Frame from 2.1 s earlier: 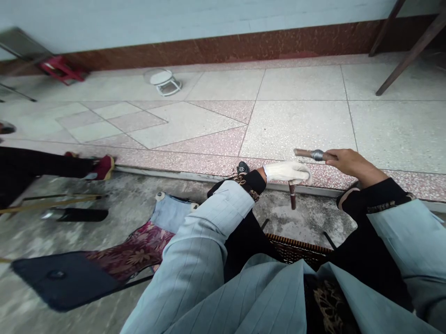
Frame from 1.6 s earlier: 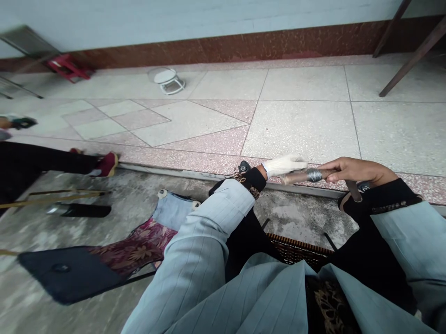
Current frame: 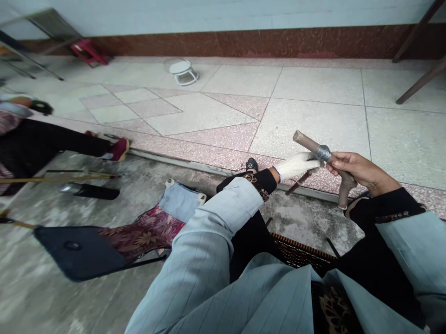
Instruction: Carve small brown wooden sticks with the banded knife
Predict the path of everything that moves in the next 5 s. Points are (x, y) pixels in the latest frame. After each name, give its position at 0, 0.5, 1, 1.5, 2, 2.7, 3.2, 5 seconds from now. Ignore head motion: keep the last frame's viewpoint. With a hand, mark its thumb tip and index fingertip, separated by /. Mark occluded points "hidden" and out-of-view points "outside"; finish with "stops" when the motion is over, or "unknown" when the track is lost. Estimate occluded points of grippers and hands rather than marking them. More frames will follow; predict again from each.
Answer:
thick bent wooden stick with wire band: (329, 159) (329, 159) (328, 159) (329, 157) (332, 171) (342, 155) (338, 168) (331, 190)
straight reddish-brown wooden stick: (298, 183) (295, 183) (303, 192) (298, 185) (301, 200) (300, 182) (294, 184) hidden
left hand: (322, 163)/(319, 167) (321, 164)/(320, 168) (322, 166)/(321, 168) (321, 165)/(320, 171) (325, 180)/(320, 184) (325, 175)/(321, 182) (324, 170)/(318, 177) (320, 171)/(316, 175)
right hand: (331, 164)/(327, 165) (331, 165)/(327, 166) (331, 166)/(327, 167) (331, 162)/(328, 163) (335, 177)/(331, 174) (341, 162)/(339, 156) (342, 179)/(330, 176) (339, 196)/(324, 190)

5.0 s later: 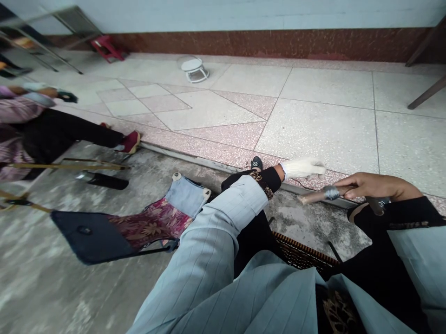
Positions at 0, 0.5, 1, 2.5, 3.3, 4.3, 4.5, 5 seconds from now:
thick bent wooden stick with wire band: (339, 192) (355, 155) (340, 193) (340, 186) (341, 186) (341, 161) (347, 159) (342, 157)
straight reddish-brown wooden stick: hidden hidden (305, 190) (301, 183) (304, 191) (295, 183) (297, 183) (326, 190)
left hand: (328, 172)/(324, 176) (333, 184)/(329, 192) (330, 174)/(324, 181) (327, 172)/(323, 177) (329, 182)/(323, 187) (323, 164)/(321, 170) (306, 167)/(301, 169) (337, 173)/(337, 175)
right hand: (347, 198)/(332, 191) (351, 162)/(350, 156) (349, 198)/(333, 190) (347, 192)/(332, 184) (346, 193)/(339, 189) (343, 169)/(338, 169) (350, 168)/(343, 167) (343, 167)/(341, 168)

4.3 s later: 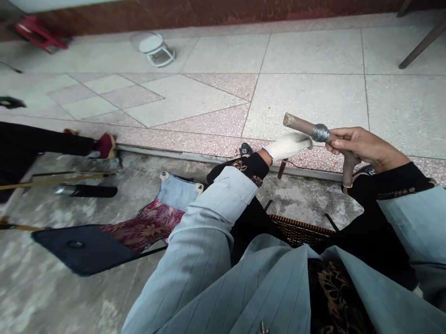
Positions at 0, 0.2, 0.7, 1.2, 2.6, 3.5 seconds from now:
thick bent wooden stick with wire band: (327, 136) (333, 133) (328, 132) (330, 158) hidden (331, 166)
straight reddish-brown wooden stick: (283, 166) (286, 165) (314, 169) (278, 184) (288, 168) (288, 167)
left hand: (310, 142)/(308, 149) (293, 147)/(289, 150) (324, 150)/(325, 152) (317, 162)/(314, 166) (313, 158)/(310, 163) (315, 158)/(310, 163)
right hand: (329, 145)/(325, 145) (337, 142)/(329, 143) (330, 143)/(328, 143) (335, 163)/(328, 161) unknown

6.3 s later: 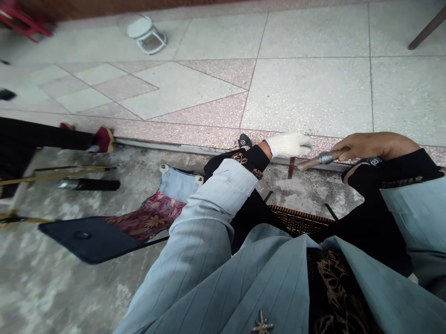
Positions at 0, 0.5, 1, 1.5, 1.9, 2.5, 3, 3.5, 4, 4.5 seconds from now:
thick bent wooden stick with wire band: hidden (333, 132) (330, 126) (336, 131) (335, 137) (337, 113) (331, 115) (341, 106) (363, 90) (365, 89)
straight reddish-brown wooden stick: (292, 164) (295, 159) (311, 164) (292, 146) (297, 157) (304, 152) (296, 132) (304, 141) (307, 130) (304, 129)
left hand: (309, 152)/(306, 157) (307, 144)/(305, 149) (317, 140)/(324, 136) (319, 144)/(315, 151) (321, 142)/(319, 148) (324, 139)/(325, 143) (306, 144)/(319, 119) (311, 132)/(319, 132) (293, 98)/(319, 114) (303, 107)/(310, 114)

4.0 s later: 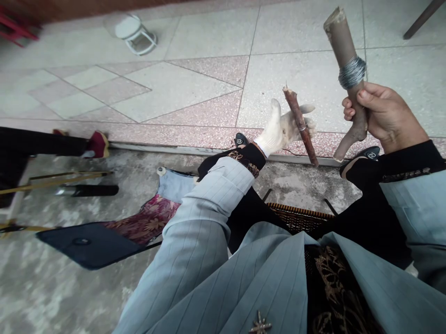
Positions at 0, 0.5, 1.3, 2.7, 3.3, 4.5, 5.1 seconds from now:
thick bent wooden stick with wire band: (354, 82) (355, 81) (317, 137) hidden (286, 172) stops
straight reddish-brown wooden stick: (301, 126) (297, 126) (283, 118) (328, 101) hidden (346, 143) (334, 103)
left hand: (284, 93)/(313, 109) (296, 103)/(303, 110) (279, 90)/(294, 99) (318, 125)/(319, 128) (314, 134)/(311, 139) (312, 152)/(310, 158) (312, 131)/(312, 137)
right hand: (354, 94)/(353, 95) (359, 97)/(354, 97) (313, 140)/(316, 142) (325, 117)/(317, 97) unknown

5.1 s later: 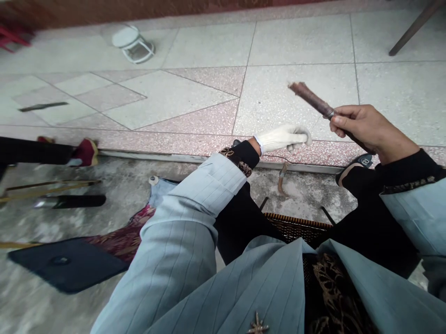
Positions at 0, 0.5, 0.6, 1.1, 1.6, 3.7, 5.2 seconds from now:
straight reddish-brown wooden stick: (330, 114) (320, 159) (314, 165) (332, 108) (318, 155) (344, 103) hidden
left hand: (310, 140)/(310, 146) (303, 148)/(303, 150) (304, 145)/(303, 147) (314, 147)/(310, 151) (299, 140)/(297, 143) (310, 139)/(305, 149) (305, 155)/(305, 157)
right hand: (329, 121)/(333, 129) (316, 162)/(313, 157) (318, 165)/(314, 160) (324, 113)/(329, 117) (320, 158)/(314, 156) (343, 109)/(335, 113) unknown

